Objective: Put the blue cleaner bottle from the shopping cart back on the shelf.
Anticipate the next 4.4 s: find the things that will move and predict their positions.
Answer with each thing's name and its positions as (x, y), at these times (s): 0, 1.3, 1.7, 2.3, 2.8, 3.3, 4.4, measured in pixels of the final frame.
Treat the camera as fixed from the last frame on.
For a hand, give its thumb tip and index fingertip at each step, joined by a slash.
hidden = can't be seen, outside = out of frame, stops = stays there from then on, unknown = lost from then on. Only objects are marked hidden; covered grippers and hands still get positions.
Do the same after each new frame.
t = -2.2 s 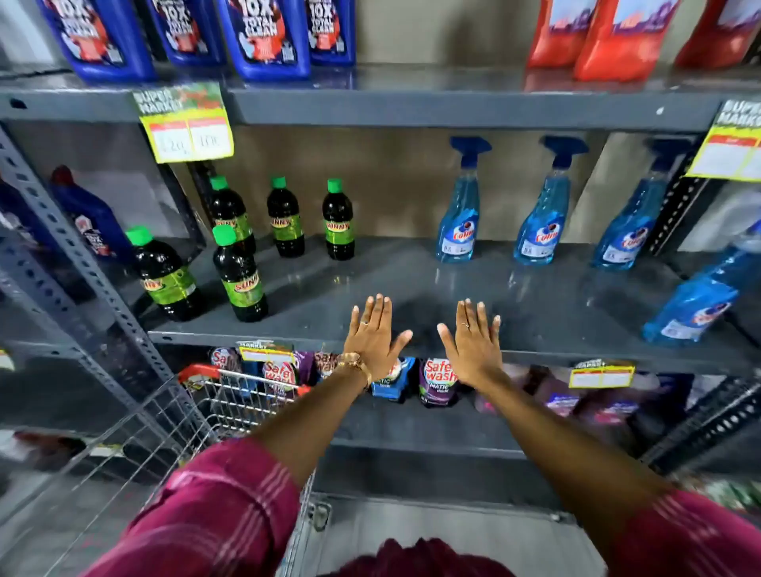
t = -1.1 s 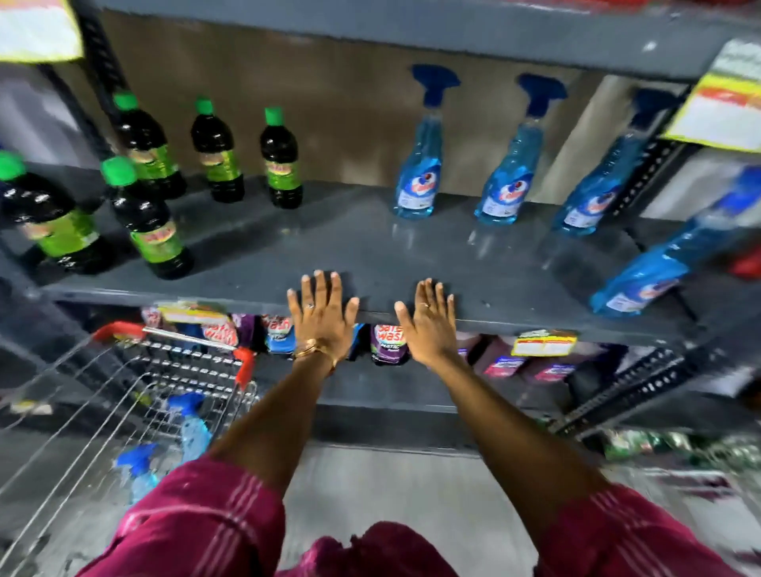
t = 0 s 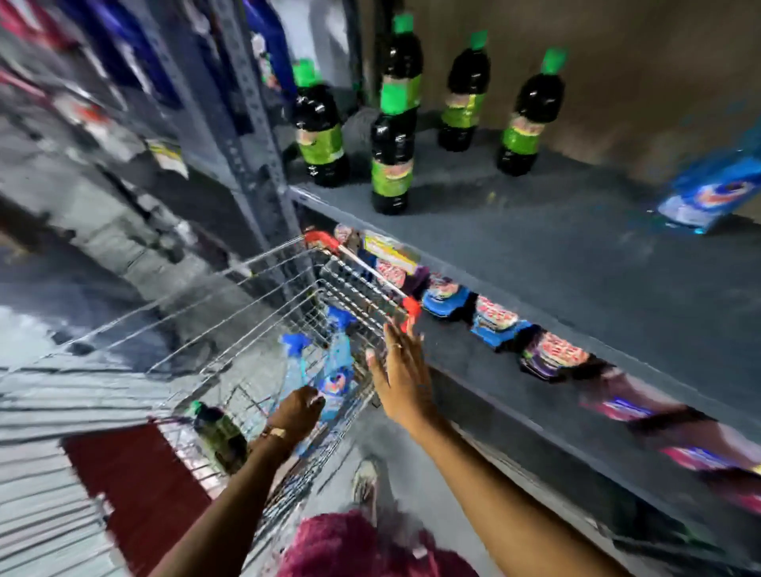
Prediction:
blue spray cleaner bottle: (294, 381) (277, 368) (408, 258) outside outside outside outside
left hand: (322, 401)/(316, 401) (284, 410)/(266, 393) (393, 326)/(376, 290) outside outside (571, 348)/(609, 309) (336, 387)/(324, 382)
right hand: (370, 354)/(389, 323) (324, 354)/(331, 328) (397, 305)/(415, 289) outside outside (664, 378)/(696, 346) (354, 349)/(368, 323)

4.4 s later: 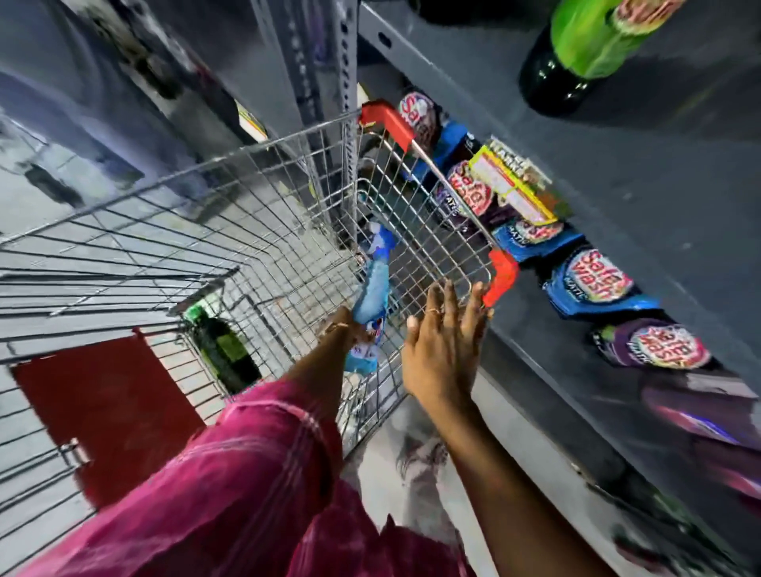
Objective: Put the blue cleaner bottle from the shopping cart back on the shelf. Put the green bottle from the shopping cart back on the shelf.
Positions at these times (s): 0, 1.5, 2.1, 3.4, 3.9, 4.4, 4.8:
blue spray cleaner bottle: (370, 307) outside outside stops
dark bottle with green cap and label: (224, 350) (224, 350) (224, 350) (228, 319) (248, 326) (395, 288) outside
left hand: (371, 335)/(355, 320) outside (686, 387)/(694, 327) (249, 319)/(229, 327) (270, 337)/(263, 341) (402, 374)/(384, 317) outside
right hand: (415, 315)/(440, 280) outside (754, 471)/outside (302, 385)/(317, 348) (305, 383)/(319, 338) (383, 365)/(403, 312) (744, 259)/outside

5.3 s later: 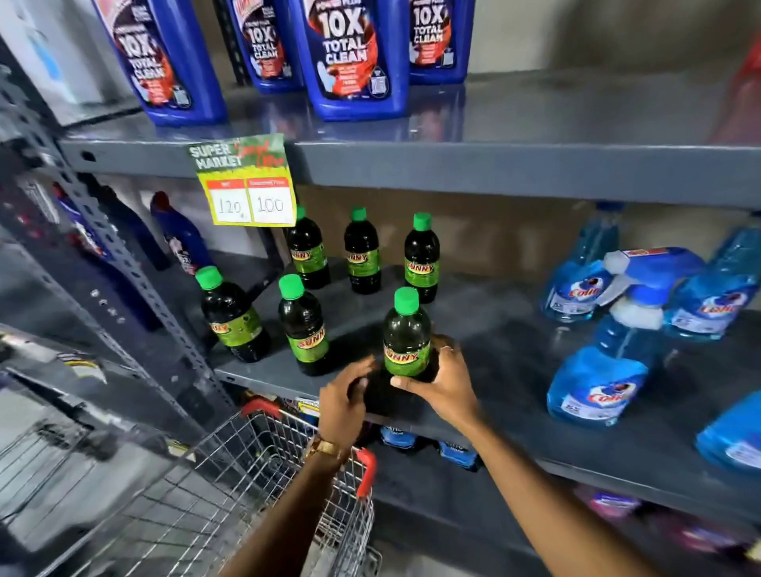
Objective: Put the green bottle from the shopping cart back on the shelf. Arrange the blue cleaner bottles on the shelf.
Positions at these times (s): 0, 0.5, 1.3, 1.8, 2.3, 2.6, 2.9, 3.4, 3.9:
blue spray cleaner bottle: (735, 435) (735, 435) (735, 435) (735, 435) (735, 435) (735, 435) (735, 435) outside outside
blue spray cleaner bottle: (612, 355) (612, 355) (612, 355) (584, 350) (584, 361) (606, 364) stops
dark bottle with green cap and label: (407, 341) (394, 347) stops
left hand: (360, 382)/(367, 359) (371, 387)/(369, 359) (470, 472)/(449, 416) (525, 430)/(504, 395) (532, 422)/(511, 387) (569, 456)/(526, 412) (732, 505)/(694, 442) (706, 467)/(681, 424) (719, 521)/(687, 455)
right hand: (390, 384)/(418, 339) (386, 388)/(402, 349) (522, 435)/(567, 404) (572, 418)/(597, 400) (572, 428)/(591, 405) (632, 456)/(649, 421) (752, 453)/outside (750, 478)/outside outside

